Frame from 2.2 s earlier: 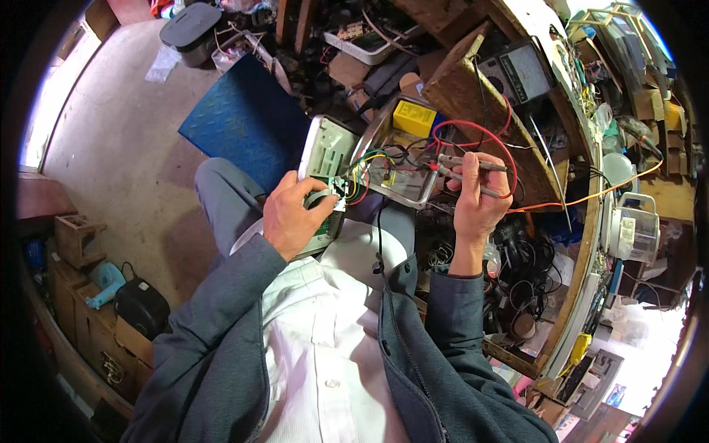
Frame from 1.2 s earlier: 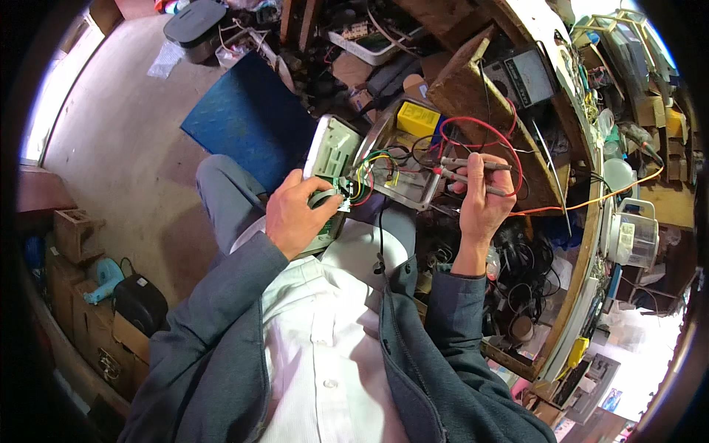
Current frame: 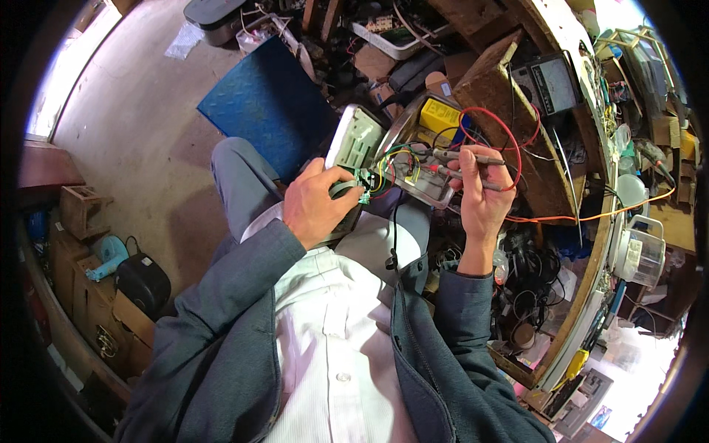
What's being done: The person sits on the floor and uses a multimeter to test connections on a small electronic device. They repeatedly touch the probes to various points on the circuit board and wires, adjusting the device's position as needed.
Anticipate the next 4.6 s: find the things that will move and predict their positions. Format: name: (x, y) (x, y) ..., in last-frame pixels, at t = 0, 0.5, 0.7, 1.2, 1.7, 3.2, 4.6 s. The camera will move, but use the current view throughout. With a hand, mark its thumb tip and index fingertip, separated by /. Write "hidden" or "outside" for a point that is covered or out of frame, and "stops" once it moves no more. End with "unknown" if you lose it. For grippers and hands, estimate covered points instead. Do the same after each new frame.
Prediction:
multimeter probe with red lead: (456, 175) (455, 174) (456, 176) (460, 172) (473, 166) (468, 155) (450, 144)
multimeter probe with black lead: (461, 157) (467, 155) (470, 156) (469, 162) (479, 138) (460, 174) (450, 169)
right hand: (464, 150)/(461, 151) (462, 151)/(461, 146) (465, 156)/(465, 148) (458, 165)/(460, 161) (468, 170)/(476, 154) (462, 152)/(464, 150) (435, 150)/(440, 149)

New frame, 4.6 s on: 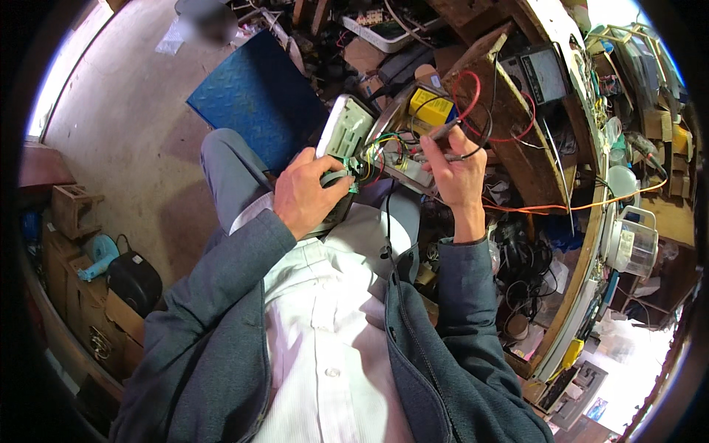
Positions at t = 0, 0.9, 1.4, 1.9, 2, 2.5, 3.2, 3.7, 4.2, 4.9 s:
multimeter probe with red lead: (440, 133) (433, 135) (434, 137) (429, 143) (428, 144) (429, 142) (425, 141) (415, 142) (399, 140) (397, 139)
multimeter probe with black lead: (441, 157) (438, 160) (440, 163) (441, 163) (440, 164) (440, 165) (438, 164) (427, 161) (409, 155) (407, 155)
right hand: (425, 139)/(431, 137) (419, 145)/(425, 143) (419, 147)/(426, 144) (416, 153)/(421, 150) (415, 154)/(421, 150) (413, 152)/(422, 150) (410, 153)/(419, 149) (407, 153)/(412, 147) (395, 151)/(403, 143) (395, 153)/(403, 146)

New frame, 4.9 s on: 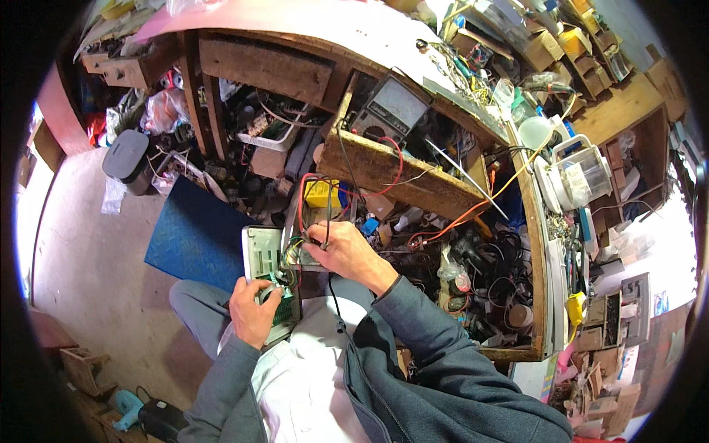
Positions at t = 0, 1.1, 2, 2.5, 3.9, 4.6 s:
multimeter probe with red lead: (305, 237) (319, 231) (315, 231) (317, 232) (307, 229) (299, 235)
multimeter probe with black lead: (319, 245) (337, 240) (334, 240) (337, 241) (346, 237) (344, 245)
white device cover with green circuit board: (269, 279) (273, 275) (272, 277) (269, 280) (242, 287) (242, 287)
left hand: (278, 291)/(268, 287) (268, 276)/(267, 265) (257, 281)/(252, 262) (252, 285)/(256, 277) (309, 238)/(309, 231) (304, 243)/(302, 236)
right hand: (308, 248)/(313, 240) (318, 242)/(322, 235) (314, 245)/(318, 236) (314, 246)/(321, 237) (326, 244)/(328, 233) (335, 251)/(334, 244)

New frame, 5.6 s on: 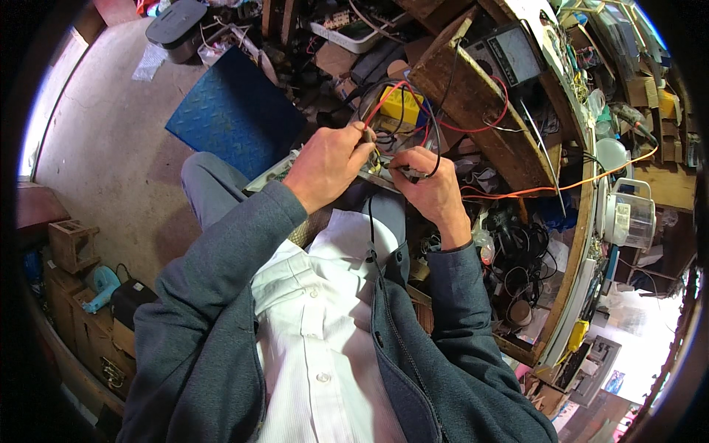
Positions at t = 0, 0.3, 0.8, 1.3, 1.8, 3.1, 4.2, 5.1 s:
left hand: (368, 146)/(367, 139) (367, 146)/(368, 141) (366, 146)/(366, 139) (365, 147)/(366, 140) (368, 147)/(367, 143) (366, 153)/(361, 152) stops

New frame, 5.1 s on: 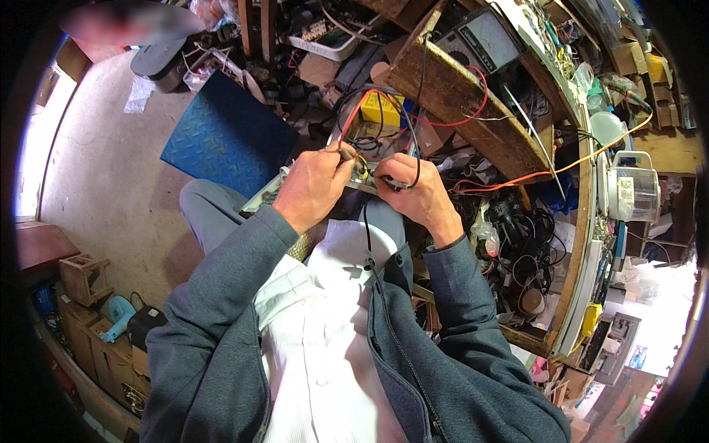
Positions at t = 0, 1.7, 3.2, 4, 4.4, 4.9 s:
multimeter probe with red lead: (345, 155) (345, 156) (349, 158) (345, 156) (322, 153) (327, 158)
multimeter probe with black lead: (391, 181) (392, 181) (393, 182) (393, 181) (392, 179) (398, 168)
left hand: (349, 164)/(344, 162) (349, 164)/(344, 162) (352, 166)/(350, 163) (353, 164)/(352, 155) (332, 161)/(332, 157) (336, 165)/(338, 156)
right hand: (382, 182)/(383, 175) (381, 183)/(383, 176) (380, 181)/(382, 176) (381, 179)/(384, 176) (380, 178)/(383, 174) (386, 173)/(390, 162)

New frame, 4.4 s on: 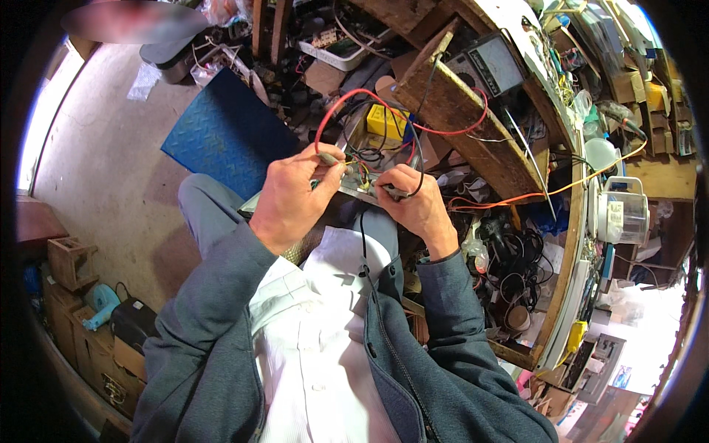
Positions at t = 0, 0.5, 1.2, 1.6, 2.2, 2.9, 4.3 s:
multimeter probe with red lead: (329, 159) (334, 165) (340, 168) (356, 169) (389, 126) (398, 120) (404, 119)
multimeter probe with black lead: (392, 190) (399, 180) (459, 157) (446, 150) (397, 160) (399, 157) (396, 167)
left hand: (338, 168)/(338, 164) (342, 173)/(344, 164) (349, 175)/(350, 165) (364, 175)/(363, 161) (392, 132)/(396, 123) (400, 126)/(400, 118) (396, 127)/(402, 119)
right hand: (380, 189)/(384, 185) (387, 185)/(392, 174) (453, 149)/(455, 150) (436, 149)/(443, 143) (397, 171)/(402, 148) (398, 170)/(404, 145) (392, 173)/(400, 162)

